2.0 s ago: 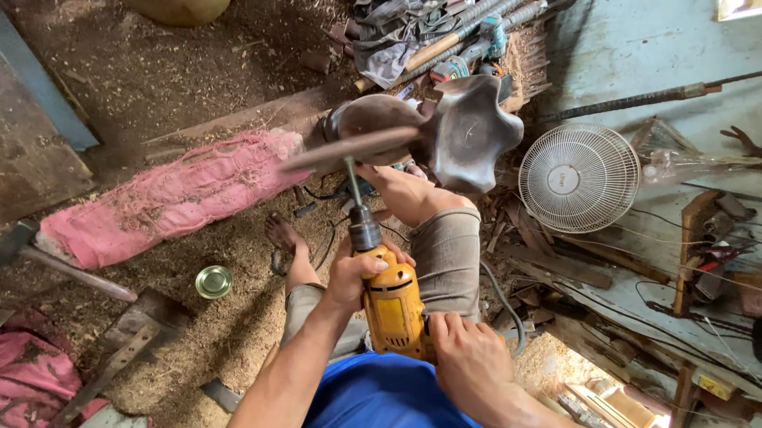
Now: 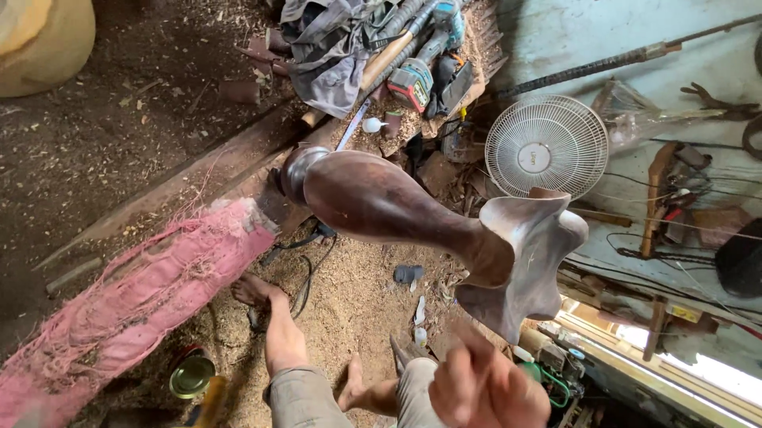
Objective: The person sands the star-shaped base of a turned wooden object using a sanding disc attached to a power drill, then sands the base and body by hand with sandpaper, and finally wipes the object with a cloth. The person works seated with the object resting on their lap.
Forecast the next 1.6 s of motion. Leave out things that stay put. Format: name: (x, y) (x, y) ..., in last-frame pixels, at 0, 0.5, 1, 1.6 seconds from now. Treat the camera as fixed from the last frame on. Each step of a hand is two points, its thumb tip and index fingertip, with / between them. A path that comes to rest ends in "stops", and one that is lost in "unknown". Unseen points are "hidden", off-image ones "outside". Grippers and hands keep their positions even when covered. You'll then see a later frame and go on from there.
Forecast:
dark turned wooden vase with star-shaped end: (423, 221) (422, 218) (422, 208) (446, 212)
right hand: (527, 382)/(456, 328) (456, 287)/(531, 210) (474, 246)/(537, 196) (464, 261)/(524, 207)

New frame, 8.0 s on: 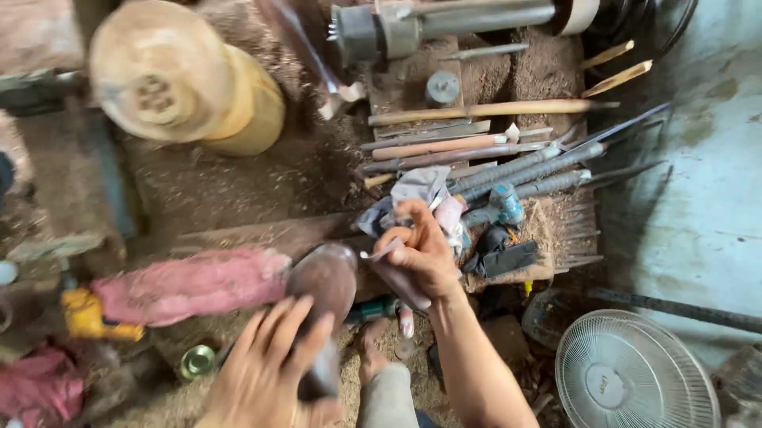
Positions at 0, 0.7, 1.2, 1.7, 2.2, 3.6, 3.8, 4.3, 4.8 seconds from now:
dark turned wooden vase with star-shaped end: (321, 303) (343, 363) (357, 399) (381, 373) (375, 387) (365, 380) (371, 374) (364, 378) (367, 382)
pinkish sandpaper sheet: (396, 273) outside (431, 424) (358, 313) (345, 396) (369, 384) (350, 415) (351, 412) (375, 400)
left hand: (335, 409)/(316, 311) outside (379, 371)/(372, 343) (385, 348)/(384, 331) (395, 361)/(387, 338) (376, 338)/(375, 314) (377, 334)/(376, 315) (380, 333)/(376, 316) (374, 339)/(373, 321)
right hand: (395, 250)/(398, 210) outside outside/(432, 414) (352, 356)/(332, 346) (361, 413)/(349, 386) (383, 400)/(372, 368) (380, 421)/(379, 384) (378, 419)/(376, 377) (401, 401)/(381, 375)

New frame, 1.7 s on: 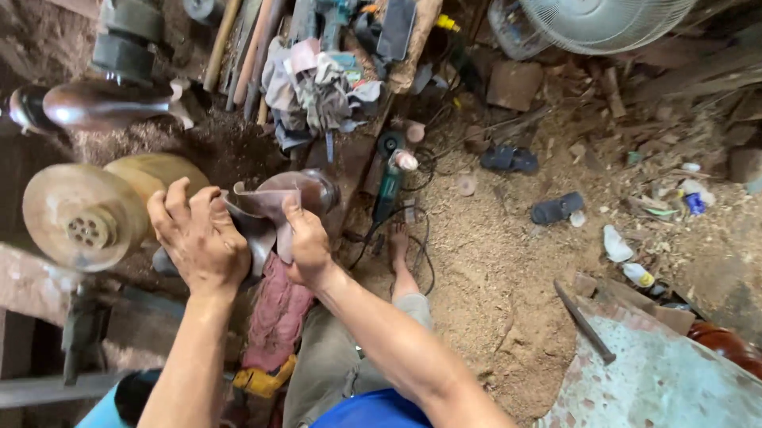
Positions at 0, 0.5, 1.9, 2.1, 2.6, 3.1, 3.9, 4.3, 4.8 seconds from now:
dark turned wooden vase with star-shaped end: (264, 216) (260, 228) (246, 232) (247, 225) (246, 232) (250, 231) (250, 259) (268, 240) (267, 221)
pinkish sandpaper sheet: (274, 212) (288, 258) (273, 232) (286, 262) (285, 260) (279, 235) (287, 217) (291, 223) (290, 225)
left hand: (221, 200)/(215, 193) (223, 198)/(212, 193) (206, 202)/(167, 191) (203, 200)/(174, 191) (205, 197)/(180, 192) (204, 204)/(179, 197) (254, 225)/(250, 203) (229, 187)/(219, 201) (224, 176)/(215, 193)
right hand: (311, 237)/(295, 248) (312, 254)/(289, 251) (291, 228)/(266, 222) (311, 241)/(282, 225) (303, 242)/(277, 224) (295, 213)/(262, 218) (305, 195)/(273, 202) (302, 203)/(263, 211) (295, 234)/(275, 213)

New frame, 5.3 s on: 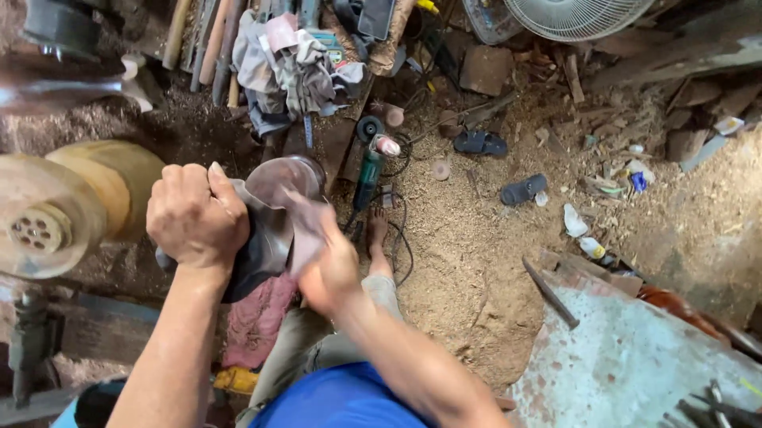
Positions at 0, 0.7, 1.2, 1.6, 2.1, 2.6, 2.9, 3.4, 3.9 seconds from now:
dark turned wooden vase with star-shaped end: (269, 220) (256, 236) (256, 225) (254, 222) (257, 220) (244, 224) (247, 236) (238, 235) (239, 224)
pinkish sandpaper sheet: (305, 231) (300, 242) (302, 239) (296, 239) (365, 223) (415, 222) (436, 221) (267, 214) (280, 227)
left hand: (216, 171)/(208, 190) (223, 175)/(209, 191) (215, 168)/(204, 185) (212, 173)/(201, 190) (251, 195)/(229, 184) (295, 228)/(279, 220) (306, 266)/(288, 245) (193, 211)/(142, 209) (202, 191)/(165, 199)
right hand: (329, 207)/(289, 195) (319, 216)/(287, 198) (310, 219)/(277, 208) (311, 208)/(272, 196) (396, 209)/(369, 206) (450, 202)/(423, 201) (472, 203)/(449, 199) (284, 230)/(264, 224) (289, 246)/(269, 222)

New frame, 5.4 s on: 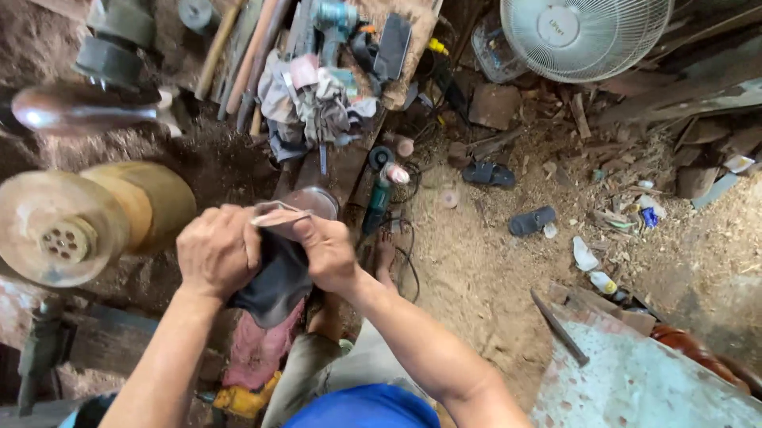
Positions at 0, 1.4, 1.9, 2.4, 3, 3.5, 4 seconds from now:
dark turned wooden vase with star-shaped end: (281, 256) (287, 242) (285, 234) (285, 229) (279, 225) (275, 235) (266, 228)
pinkish sandpaper sheet: (281, 219) (325, 243) (323, 233) (320, 229) (281, 212) (286, 203) (353, 236)
left hand: (258, 220)/(258, 213) (255, 199)/(243, 215) (256, 198)/(243, 214) (251, 204)/(242, 219) (248, 207)/(241, 219) (235, 207)/(234, 223) (216, 219)/(187, 214)
right hand: (307, 222)/(275, 219) (339, 238)/(314, 226) (337, 238)/(312, 221) (329, 208)/(291, 213) (293, 239)/(275, 221) (301, 235)/(281, 218) (369, 222)/(354, 228)

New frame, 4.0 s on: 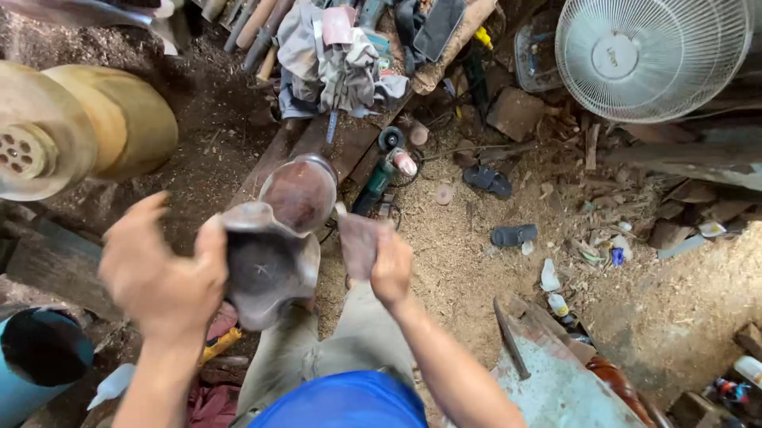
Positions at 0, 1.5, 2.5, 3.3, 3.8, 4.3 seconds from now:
dark turned wooden vase with star-shaped end: (279, 240) (273, 244) (284, 240) (265, 232) (270, 220) (267, 229)
pinkish sandpaper sheet: (358, 243) (308, 248) (328, 255) (289, 223) (276, 213) (289, 219)
left hand: (223, 221)/(190, 211) (214, 195)/(212, 218) (218, 197)/(217, 227) (211, 202)/(208, 225) (212, 195)/(209, 220) (210, 191)/(207, 217)
right hand: (380, 234)/(361, 233) (322, 287)/(303, 257) (355, 240)/(311, 224) (307, 257)/(279, 244) (291, 264)/(265, 246) (313, 258)/(286, 247)

